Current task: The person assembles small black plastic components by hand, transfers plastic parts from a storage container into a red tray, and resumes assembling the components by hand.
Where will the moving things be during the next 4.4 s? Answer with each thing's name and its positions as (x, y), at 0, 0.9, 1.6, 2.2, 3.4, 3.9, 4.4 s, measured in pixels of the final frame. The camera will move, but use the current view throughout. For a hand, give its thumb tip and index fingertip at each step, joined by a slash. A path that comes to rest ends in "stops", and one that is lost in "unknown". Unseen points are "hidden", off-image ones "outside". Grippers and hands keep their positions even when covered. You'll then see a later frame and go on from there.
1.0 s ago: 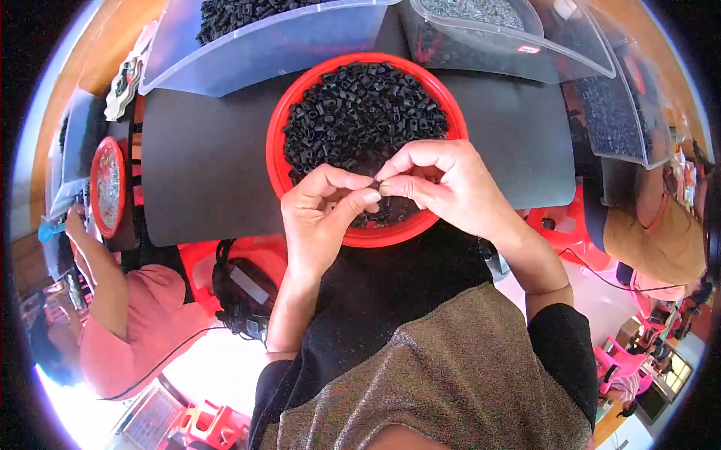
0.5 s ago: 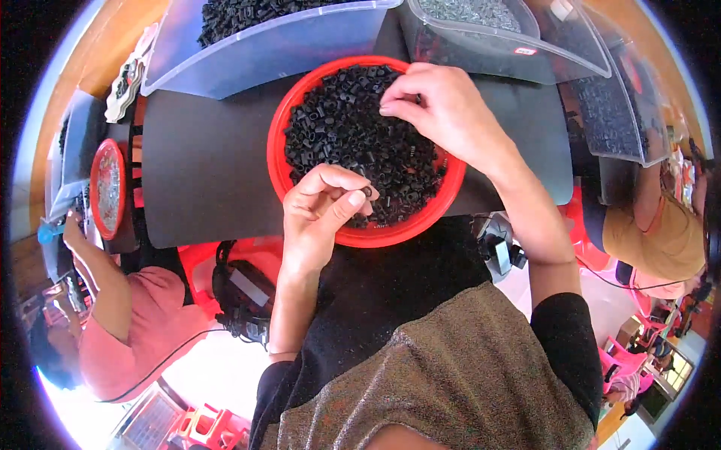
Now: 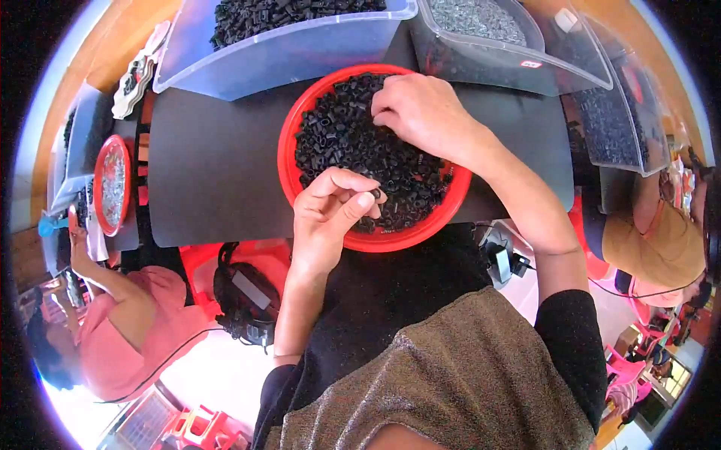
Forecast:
small black plastic housing: (375, 193) (373, 184) (374, 185) (377, 189) (385, 192) (391, 199) (280, 57)
small black plastic insert: hidden (384, 157) (380, 180) (381, 185) (389, 188) (393, 196) hidden
left hand: (369, 197)/(370, 186) (365, 187)/(367, 175) (365, 186)/(364, 179) (370, 193)/(366, 181) (374, 196)/(375, 192) (382, 202)/(381, 198) (263, 69)/(263, 61)
right hand: (381, 117)/(382, 110) (391, 152)/(382, 153) (387, 188)/(366, 153) (390, 187)/(383, 187) (393, 192)/(395, 194) (395, 201)/(398, 199) (420, 145)/(421, 150)

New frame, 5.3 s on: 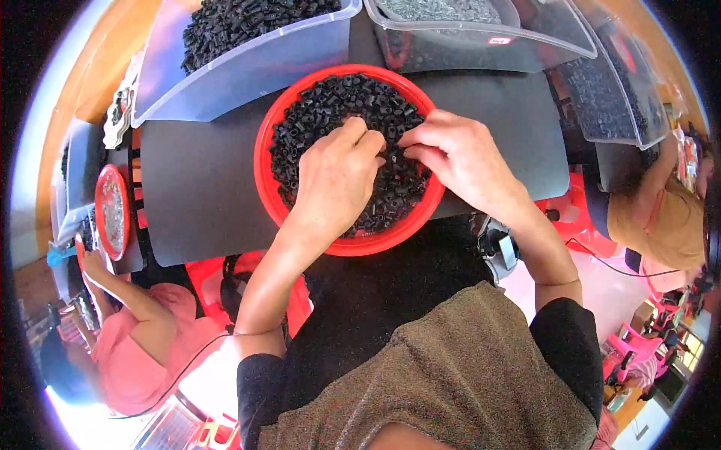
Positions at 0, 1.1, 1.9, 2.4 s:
small black plastic housing: hidden (336, 162) (332, 167) (305, 172)
tiny metal spring: hidden (373, 160) (333, 167) (305, 172)
left hand: (378, 159)/(376, 149) (331, 167)/(330, 154) (322, 169)/(321, 161) (295, 178)/(296, 167)
right hand: (417, 152)/(411, 142) (384, 156)/(390, 147) (388, 138)/(387, 132) (388, 162)/(385, 152)

